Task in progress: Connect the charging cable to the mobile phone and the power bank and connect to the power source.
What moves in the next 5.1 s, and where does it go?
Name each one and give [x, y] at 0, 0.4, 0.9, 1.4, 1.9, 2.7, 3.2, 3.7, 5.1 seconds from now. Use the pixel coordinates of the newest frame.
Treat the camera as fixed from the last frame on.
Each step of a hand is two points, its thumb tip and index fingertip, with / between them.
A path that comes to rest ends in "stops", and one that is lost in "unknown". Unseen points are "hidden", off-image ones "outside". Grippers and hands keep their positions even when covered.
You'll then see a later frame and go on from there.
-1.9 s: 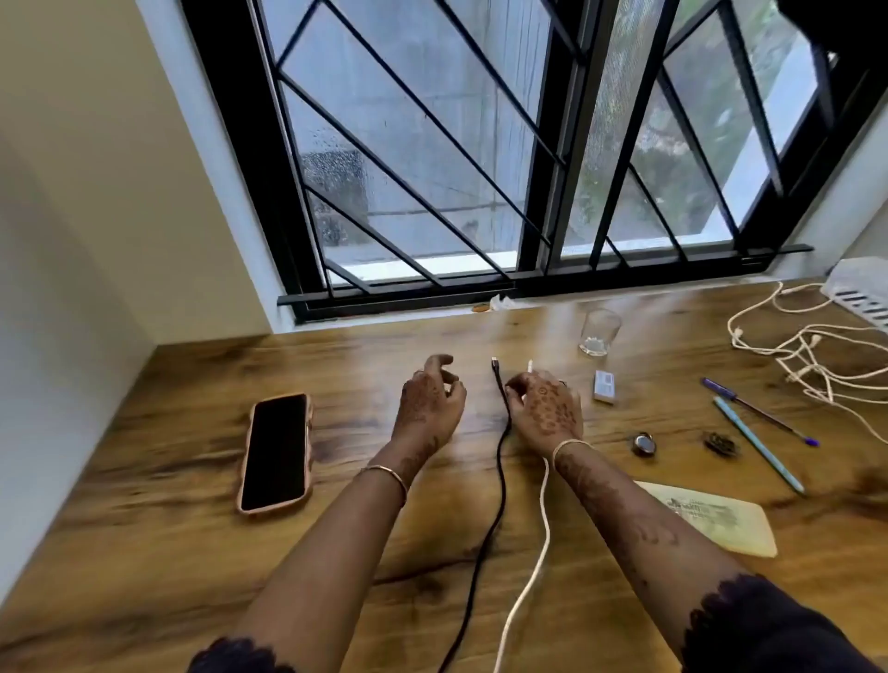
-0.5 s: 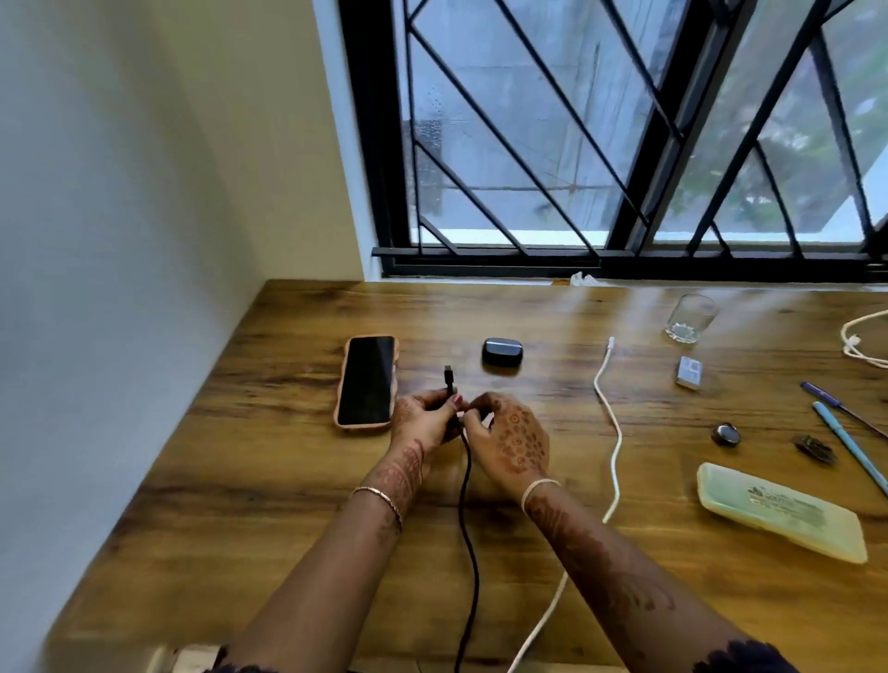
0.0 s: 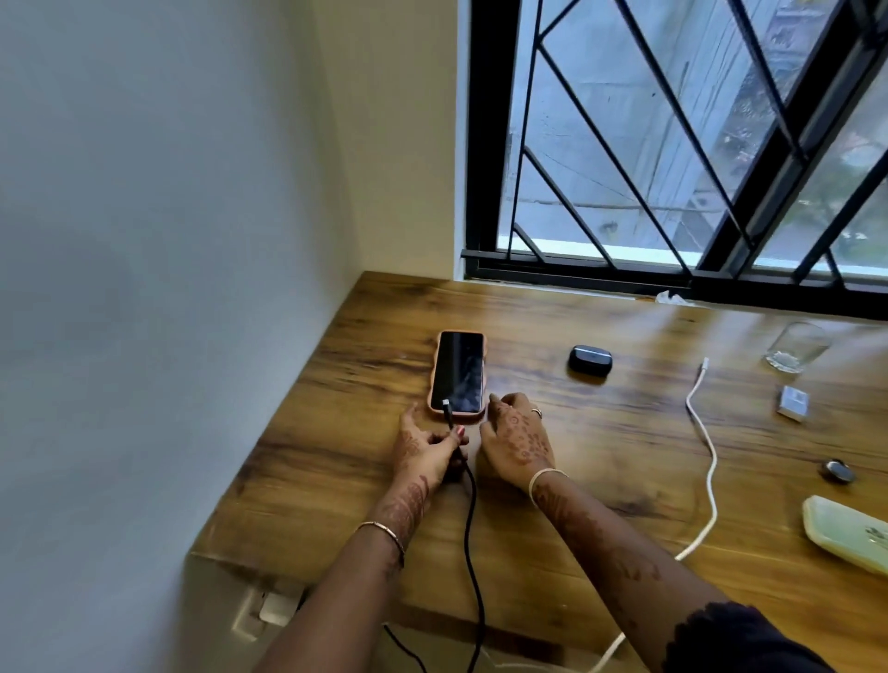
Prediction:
black charging cable: [466, 544] [457, 541] [445, 540] [448, 557] [437, 557] [425, 554] [426, 555] [428, 564] [444, 452]
white charging cable: [713, 513] [713, 513] [713, 513] [713, 513] [713, 513] [713, 513] [713, 513] [713, 513] [697, 536]
left hand: [461, 430]/[424, 405] [463, 426]/[437, 401] [446, 425]/[427, 402] [462, 444]/[455, 439] [455, 427]/[456, 432] [458, 421]/[461, 427] [457, 418]/[460, 423] [458, 413]/[449, 418] [584, 395]/[574, 405]
right hand: [481, 416]/[480, 405] [474, 395]/[471, 392] [466, 389]/[475, 389] [465, 388]/[478, 386] [464, 392]/[477, 386] [465, 393]/[480, 386] [464, 392]/[479, 385] [474, 391]/[483, 389] [667, 400]/[694, 393]

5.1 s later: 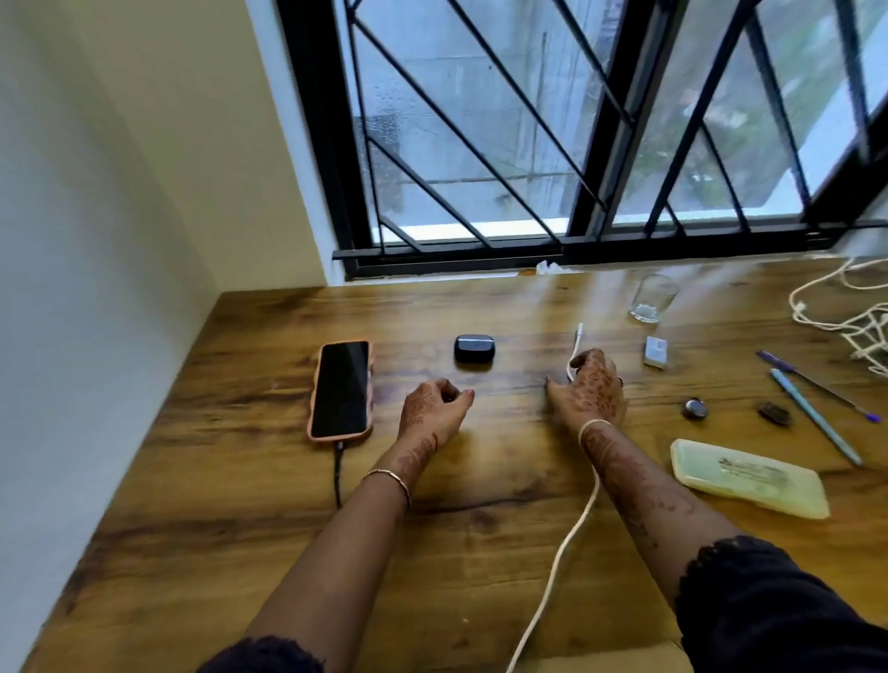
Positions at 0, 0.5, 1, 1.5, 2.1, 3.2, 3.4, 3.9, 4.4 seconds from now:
small black power bank: [475, 348] [475, 348] [475, 348] [475, 348] [475, 348] [466, 360] [464, 359] stops
white charging cable: [588, 506] [598, 499] [523, 534] [514, 503] [510, 490] [515, 497] [515, 497] [517, 496] [531, 493]
left hand: [471, 388]/[463, 401] [485, 379]/[485, 387] [470, 385]/[470, 390] [467, 387]/[469, 386] [462, 379]/[463, 375] [464, 383]/[464, 384] [465, 382]/[465, 384] [459, 372]/[457, 378] [431, 394]/[433, 389]
right hand: [551, 374]/[573, 363] [558, 373]/[564, 378] [454, 431]/[467, 435] [496, 378]/[498, 369] [465, 352]/[482, 339] [463, 355]/[467, 348] [461, 351]/[462, 343] [458, 357]/[476, 346] [472, 349]/[482, 343]

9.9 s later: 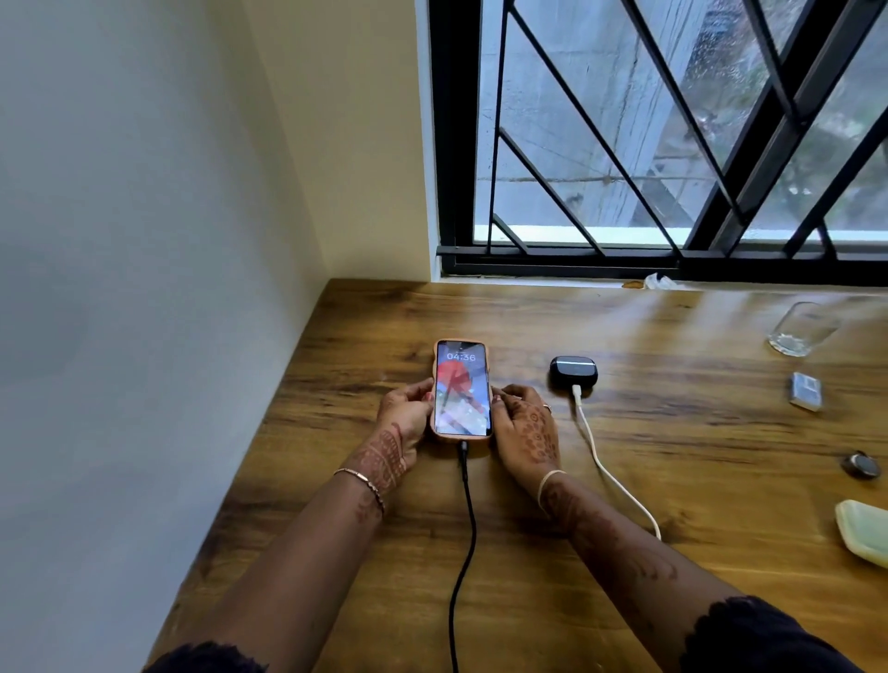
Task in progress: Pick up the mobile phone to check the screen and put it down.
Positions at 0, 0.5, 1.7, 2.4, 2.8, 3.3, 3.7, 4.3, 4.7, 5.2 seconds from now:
right hand: [497, 397]/[491, 391] [502, 393]/[498, 379] [506, 394]/[504, 374] stops

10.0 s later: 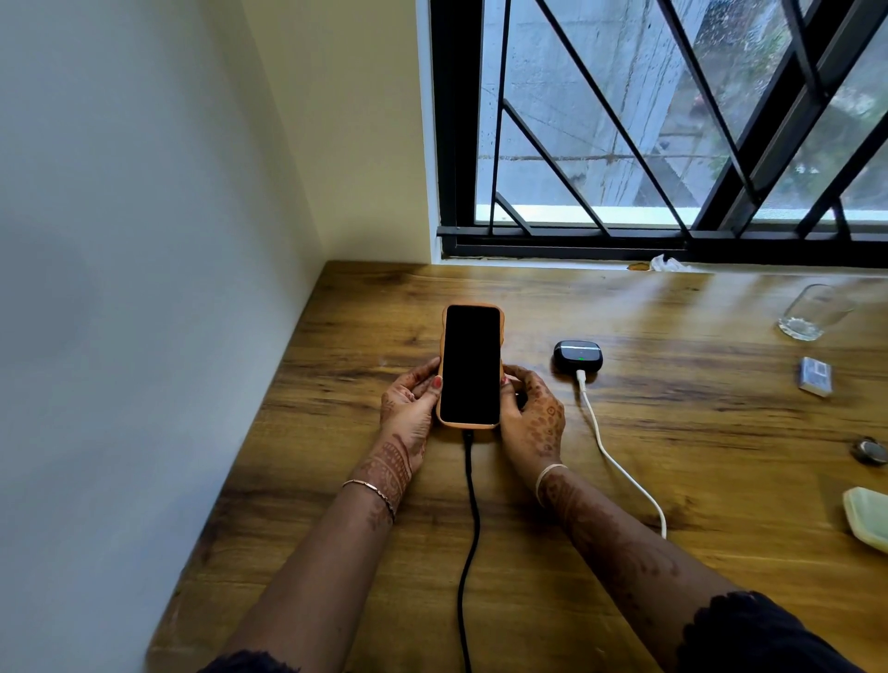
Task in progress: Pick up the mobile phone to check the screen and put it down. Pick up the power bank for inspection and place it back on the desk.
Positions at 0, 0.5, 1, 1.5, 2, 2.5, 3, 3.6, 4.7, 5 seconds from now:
small black power bank: [577, 357] [577, 357] [577, 357] [577, 357] [577, 357] [581, 359] [593, 353] [642, 317] [687, 267] [685, 267]
white charging cable: [641, 490] [641, 490] [641, 490] [641, 490] [641, 490] [641, 490] [641, 490] [708, 499] [732, 471] [731, 470]
left hand: [443, 386]/[440, 367] [443, 382]/[440, 368] [441, 376]/[440, 364] [446, 371]/[442, 369] [471, 360]/[446, 342] [567, 375]/[558, 341] [576, 374]/[564, 345] [619, 340]/[600, 302] [654, 299]/[630, 250] [654, 300]/[628, 250]
right hand: [506, 380]/[503, 367] [506, 380]/[502, 370] [508, 378]/[505, 368] [499, 386]/[498, 372] [521, 373]/[518, 365] [608, 366]/[616, 356] [613, 361]/[604, 346] [668, 320]/[658, 302] [715, 279]/[707, 254] [715, 280]/[707, 254]

